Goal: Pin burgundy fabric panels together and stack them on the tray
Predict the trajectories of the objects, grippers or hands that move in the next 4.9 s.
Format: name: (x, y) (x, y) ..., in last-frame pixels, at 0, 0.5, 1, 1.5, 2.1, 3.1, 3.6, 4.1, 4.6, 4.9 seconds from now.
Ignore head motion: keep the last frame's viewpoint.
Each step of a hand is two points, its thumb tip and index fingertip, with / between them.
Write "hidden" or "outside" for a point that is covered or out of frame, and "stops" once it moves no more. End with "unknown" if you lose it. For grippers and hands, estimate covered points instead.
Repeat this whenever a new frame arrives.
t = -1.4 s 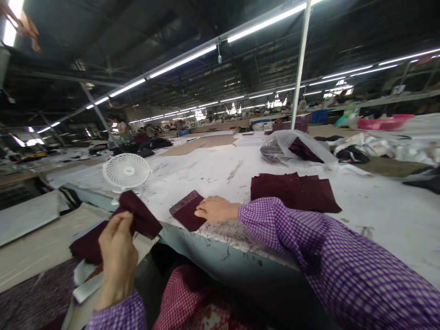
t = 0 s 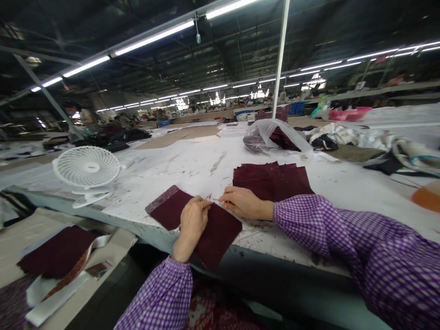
left hand: (208, 205)/(213, 204) (210, 204)/(216, 206) (197, 214)/(202, 218) (195, 218)/(201, 217) (183, 226)/(187, 226) (180, 227)/(183, 229) (179, 229)/(182, 230) (187, 219)/(190, 223) (182, 222)/(185, 226) (186, 226)/(182, 216)
right hand: (224, 205)/(219, 203) (222, 205)/(212, 200) (225, 204)/(212, 205) (221, 209)/(204, 214) (217, 212)/(194, 220) (211, 209)/(207, 205) (213, 208)/(210, 210) (202, 213)/(191, 217) (203, 217)/(189, 224) (202, 217)/(191, 204)

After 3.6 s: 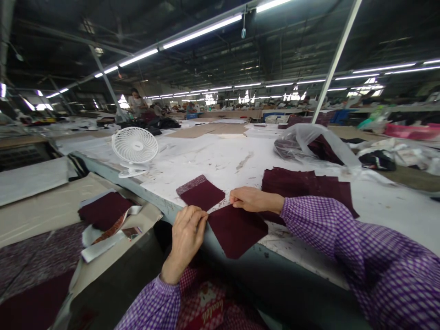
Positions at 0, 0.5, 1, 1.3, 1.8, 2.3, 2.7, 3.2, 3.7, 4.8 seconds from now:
burgundy fabric panel: (236, 229) (239, 224) (242, 224) (239, 223) (256, 199) (310, 138) (292, 201) (290, 201) (270, 213) (250, 206)
left hand: (205, 216)/(207, 217) (213, 208)/(214, 213) (208, 210)/(209, 214) (213, 214)/(209, 204) (213, 209)/(210, 202) (212, 207)/(210, 203) (240, 199)/(240, 191) (269, 211)/(273, 205) (245, 209)/(248, 208) (222, 204)/(212, 196)
right hand: (237, 204)/(234, 205) (227, 207)/(215, 208) (227, 210)/(212, 213) (225, 210)/(216, 195) (249, 178)/(246, 179) (319, 124)/(319, 132) (288, 171)/(283, 171) (274, 184)/(276, 192) (309, 184)/(315, 190) (269, 191)/(270, 189)

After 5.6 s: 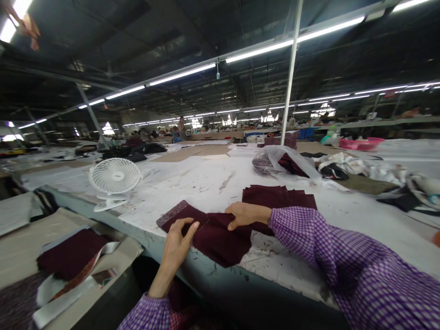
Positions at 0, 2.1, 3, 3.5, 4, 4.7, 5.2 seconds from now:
burgundy fabric panel: (221, 238) (264, 201) stops
burgundy fabric panel: (180, 216) (140, 226) (215, 256) (219, 246) (219, 248) (215, 250) (215, 251)
left hand: (196, 223)/(194, 221) (147, 231)/(147, 233) (197, 215)/(198, 218) (211, 223)/(216, 221) (211, 224)/(216, 221) (206, 226)/(216, 218) (207, 226)/(218, 225)
right hand: (230, 231)/(228, 223) (181, 221)/(182, 216) (219, 241)/(202, 218) (229, 212)/(222, 212) (228, 216)/(225, 218) (221, 219)/(221, 220) (225, 214)/(220, 217)

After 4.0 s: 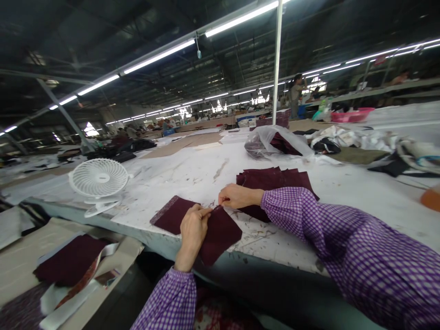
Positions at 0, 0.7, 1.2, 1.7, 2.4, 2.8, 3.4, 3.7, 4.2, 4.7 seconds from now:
burgundy fabric panel: (218, 235) (214, 238) (215, 238) (216, 237) (214, 239) (213, 239) (212, 240) (213, 240) (212, 238) (235, 221)
left hand: (208, 213)/(213, 210) (203, 216)/(212, 207) (204, 216)/(215, 213) (204, 216)/(215, 212) (195, 221)/(202, 220) (188, 225)/(194, 223) (178, 227)/(182, 222) (182, 228)/(186, 231) (176, 226)/(181, 221) (193, 213)/(185, 219)
right hand: (224, 204)/(222, 206) (217, 207)/(218, 208) (221, 202)/(216, 206) (220, 207)/(213, 211) (223, 212)/(212, 217) (217, 214)/(198, 219) (212, 215)/(193, 223) (213, 215)/(194, 223) (206, 220)/(191, 215) (227, 200)/(226, 199)

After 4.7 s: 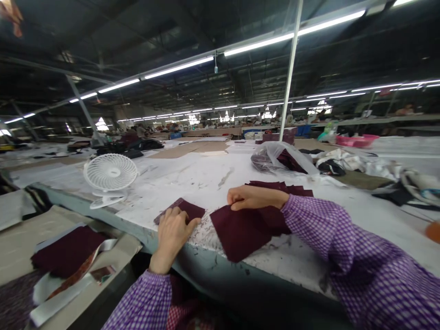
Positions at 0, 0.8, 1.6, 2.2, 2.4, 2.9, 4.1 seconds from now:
burgundy fabric panel: (240, 230) (263, 196) stops
burgundy fabric panel: (182, 210) (181, 214) (202, 227) (220, 239) (219, 237) (222, 241) (220, 241)
left hand: (197, 217)/(188, 222) (179, 213)/(178, 216) unknown

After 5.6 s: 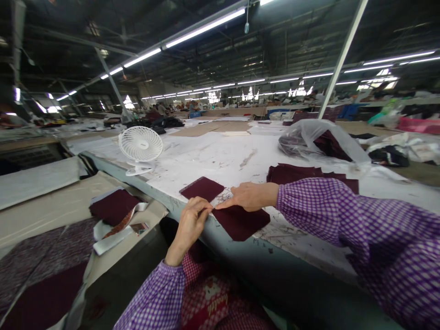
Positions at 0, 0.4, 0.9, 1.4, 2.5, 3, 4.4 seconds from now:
burgundy fabric panel: (240, 221) (238, 220) (269, 185) (293, 180) stops
burgundy fabric panel: (202, 190) (202, 190) (202, 190) (214, 183) (238, 216) stops
left hand: (210, 207)/(213, 211) (191, 193)/(191, 191) (214, 195)/(212, 197) (204, 191)/(204, 194) (229, 193)/(232, 192) (231, 194)/(236, 196) (217, 202)/(221, 203)
right hand: (239, 201)/(219, 205) (233, 205)/(216, 196) (271, 174)/(270, 174) (247, 163)/(243, 165) (239, 200)/(228, 179) (247, 194)/(243, 196) (242, 199)/(226, 201)

